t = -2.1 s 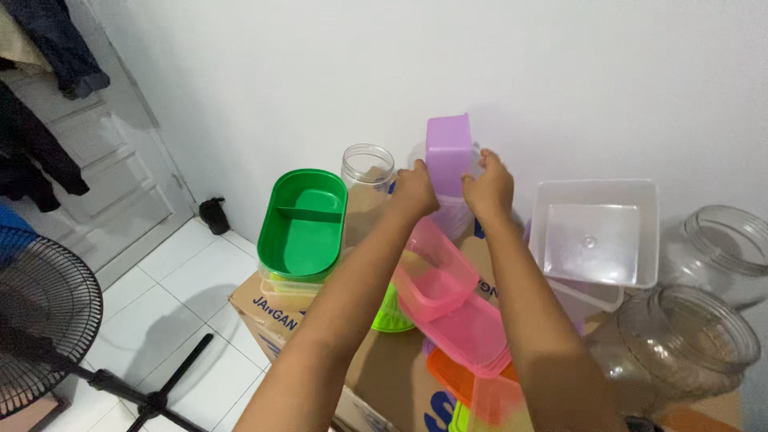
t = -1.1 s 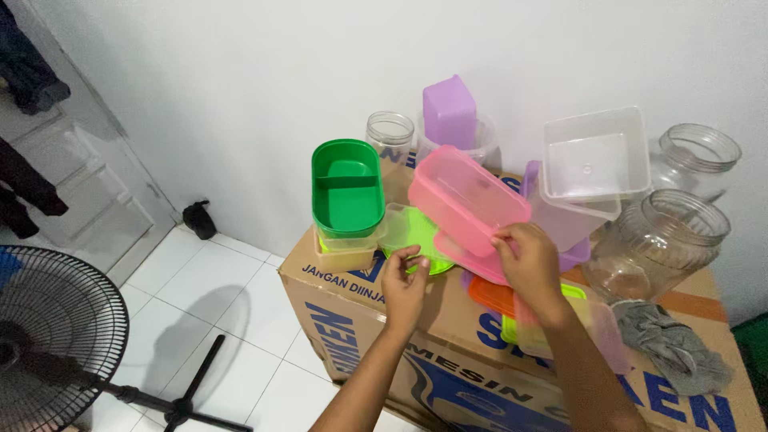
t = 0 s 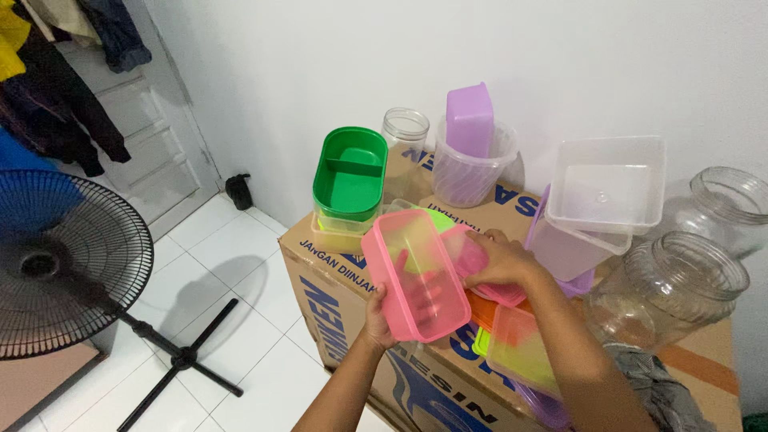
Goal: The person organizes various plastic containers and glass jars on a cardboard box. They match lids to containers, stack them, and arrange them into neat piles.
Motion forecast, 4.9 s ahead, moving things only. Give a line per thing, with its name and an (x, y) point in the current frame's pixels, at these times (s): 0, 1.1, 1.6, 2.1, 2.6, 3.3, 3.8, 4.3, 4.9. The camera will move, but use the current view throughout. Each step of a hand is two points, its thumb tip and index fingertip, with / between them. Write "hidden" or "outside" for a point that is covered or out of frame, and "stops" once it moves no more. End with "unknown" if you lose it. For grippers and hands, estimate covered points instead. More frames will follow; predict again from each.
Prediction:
pink rectangular container: (415, 275) (455, 296) (542, 319) (599, 348) (602, 358) (584, 418) (556, 331) (596, 285) (523, 265)
pink rectangular lid: (482, 264) (499, 293) (587, 330) (660, 370) (669, 384) (599, 422) (573, 331) (610, 285) (531, 263)
left hand: (378, 284)/(403, 254) (441, 292)/(462, 289) (555, 329)/(531, 269) (618, 352)/(600, 288) (647, 391)/(592, 295) (612, 335)/(623, 329) (536, 242)/(537, 268) (563, 327)/(547, 294) (484, 296)/(491, 284)
right hand: (468, 290)/(473, 233) (516, 286)/(527, 256) (604, 328)/(591, 290) (673, 371)/(657, 321) (662, 379)/(713, 354) (675, 359)/(641, 341) (616, 372)/(595, 344) (625, 347)/(608, 324) (551, 315)/(542, 297)

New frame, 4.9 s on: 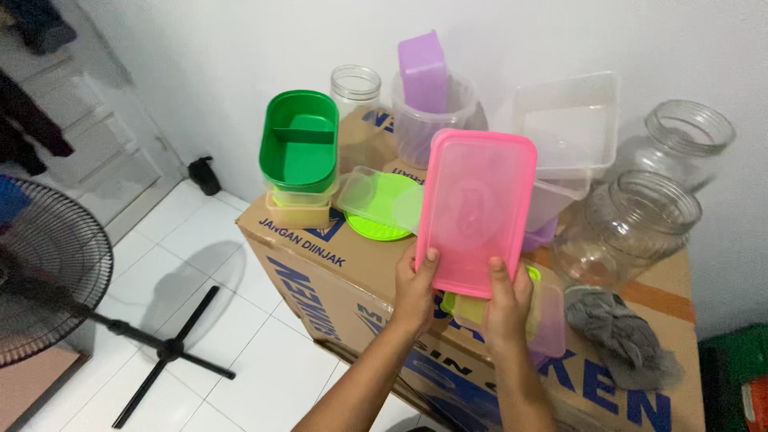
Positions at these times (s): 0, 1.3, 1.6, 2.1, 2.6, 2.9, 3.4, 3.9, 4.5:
pink rectangular container: (474, 216) (211, 27) (255, 49) (318, 76) (352, 116) (372, 124) (376, 111) (388, 109) (388, 109)
pink rectangular lid: (476, 212) (200, 4) (250, 32) (319, 63) (353, 107) (373, 114) (377, 102) (388, 99) (388, 99)
small purple container: (424, 73) (426, 71) (436, 73) (449, 79) (454, 86) stops
round translucent ribbed tub: (431, 121) (434, 120) (429, 127) (439, 127) (445, 132) (448, 132) (456, 134) stops
left hand: (432, 249)/(442, 237) (181, 30)/(191, 38) (228, 46)/(242, 54) (287, 59)/(297, 69) (329, 80)/(334, 94) (341, 86)/(333, 89) (347, 121)/(355, 99) (333, 105)/(333, 86) (233, 97)/(229, 86)
right hand: (498, 260)/(492, 244) (395, 121)/(399, 92) (413, 115)/(417, 112) (424, 115)/(434, 95) (412, 113)/(422, 102) (401, 115)/(407, 109) (406, 141)/(409, 134) (377, 146)/(378, 150) (334, 151)/(340, 136)

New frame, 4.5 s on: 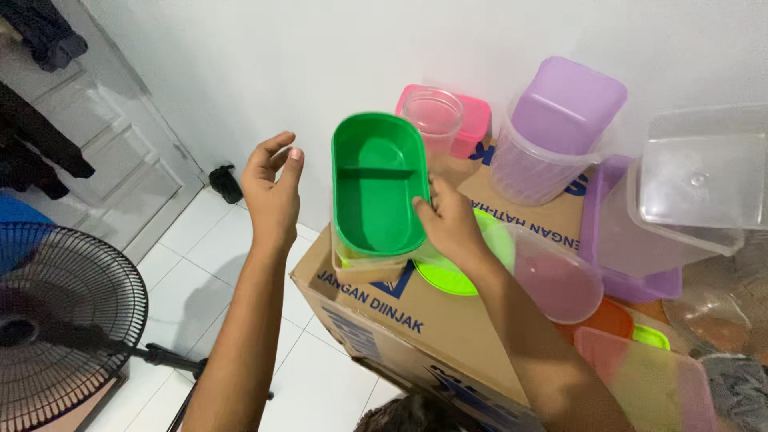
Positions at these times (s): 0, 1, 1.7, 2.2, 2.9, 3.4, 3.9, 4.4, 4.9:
green divided lunch box: (380, 184) (503, 327) (520, 315) (530, 315) (545, 309) (594, 325) (594, 339) (570, 279) (561, 281)
translucent oval lid: (546, 274) (555, 272) (547, 279) (552, 302) (571, 300) (583, 344) (581, 351) (556, 276) (546, 275)
left hand: (298, 151)/(291, 136) (478, 342)/(447, 297) (509, 325)/(463, 275) (535, 336)/(484, 267) (556, 331)/(513, 262) (571, 356)/(548, 265) (568, 368)/(531, 277) (533, 293)/(508, 263) (522, 289)/(505, 267)
right hand: (417, 202)/(419, 181) (552, 319)/(557, 307) (620, 293)/(607, 271) (545, 356)/(578, 282) (537, 348)/(593, 289) (684, 362)/(649, 267) (656, 336)/(626, 270) (612, 308)/(568, 291) (611, 320)/(586, 284)

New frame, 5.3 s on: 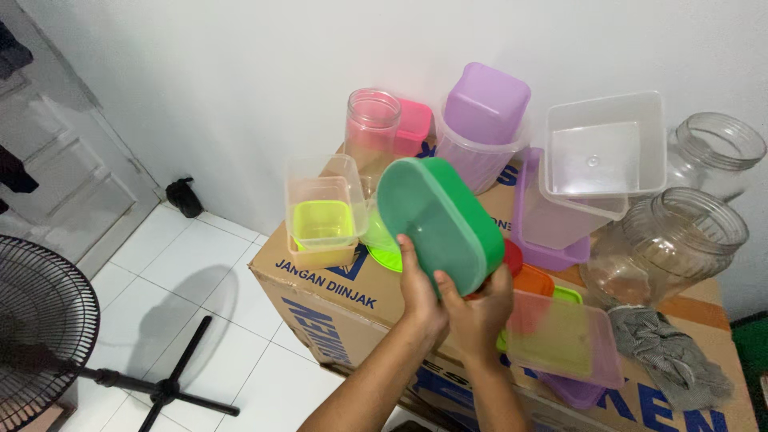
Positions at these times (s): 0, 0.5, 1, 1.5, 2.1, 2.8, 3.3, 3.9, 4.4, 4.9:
green divided lunch box: (446, 223) (450, 237) (474, 260) (490, 278) (448, 122) (380, 96) (382, 106) (392, 113) (391, 101) (391, 101)
translucent oval lid: (431, 227) (428, 243) (468, 266) (490, 277) (448, 118) (380, 84) (383, 95) (393, 103) (391, 90) (391, 90)
left hand: (397, 239)/(430, 231) (400, 250)/(450, 238) (438, 261)/(448, 252) (462, 264)/(451, 255) (386, 146)/(355, 120) (351, 77)/(350, 93) (359, 92)/(355, 112) (364, 95)/(364, 118) (342, 88)/(339, 104) (289, 140)/(279, 137)
right hand: (439, 271)/(472, 260) (439, 277)/(503, 245) (496, 257)/(514, 230) (535, 258)/(529, 236) (519, 101)/(500, 96) (433, 36)/(441, 51) (425, 94)/(423, 112) (411, 150)/(402, 157) (420, 161)/(418, 156) (358, 211)/(362, 202)

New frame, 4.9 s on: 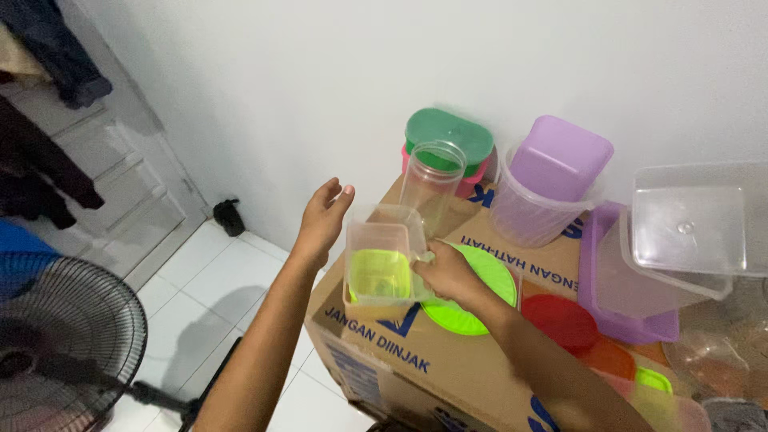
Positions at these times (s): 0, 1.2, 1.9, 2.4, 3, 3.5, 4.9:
clear rectangular container: (386, 253) (375, 304) (492, 334) (504, 349) (501, 357) (501, 353) (498, 305)
clear rectangular lid: (474, 282) (472, 282) (513, 323) (522, 336) (524, 344) (515, 342) (486, 294)
left hand: (350, 187)/(336, 180) (352, 304)/(319, 270) (472, 326)/(440, 282) (492, 345)/(464, 290) (479, 352)/(459, 294) (476, 345)/(467, 297) (459, 284)/(452, 258)
right hand: (413, 264)/(416, 253) (460, 323)/(450, 238) (477, 335)/(525, 266) (491, 367)/(536, 282) (507, 380)/(543, 287) (484, 375)/(536, 291) (543, 324)/(521, 306)

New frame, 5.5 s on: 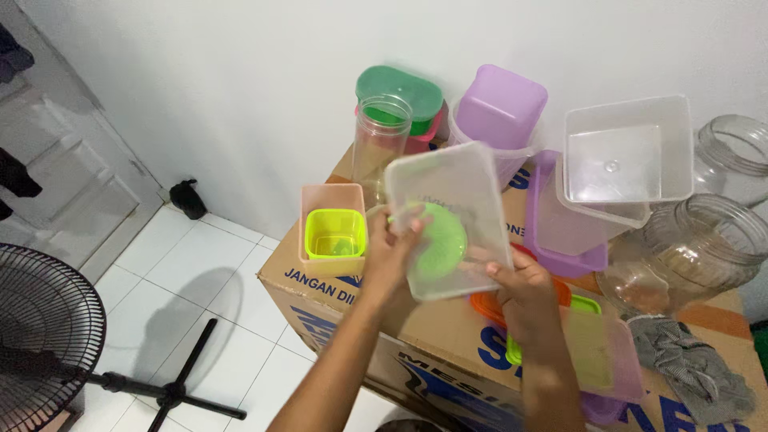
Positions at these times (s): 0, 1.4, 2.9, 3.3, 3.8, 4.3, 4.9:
clear rectangular container: (449, 223) (458, 202) (397, 82) (394, 76) stops
clear rectangular lid: (449, 220) (459, 198) (400, 70) (396, 64) stops
tall clear plastic jar: (380, 142) (380, 142) (380, 142) (380, 142) (376, 142) (380, 142) (409, 137)
small round clear lid: (386, 226) (386, 226) (386, 226) (386, 226) (388, 219) (403, 215) (469, 142)
left hand: (414, 221)/(409, 204) (399, 198)/(399, 177) (362, 75)/(357, 91) (361, 63)/(351, 79) (366, 151)/(346, 107) (396, 159)/(368, 107) (431, 182)/(444, 104)
right hand: (491, 264)/(478, 244) (524, 252)/(509, 216) (426, 104)/(415, 86) (420, 73)/(415, 51) (391, 237)/(382, 201) (409, 236)/(405, 192) (458, 179)/(469, 99)

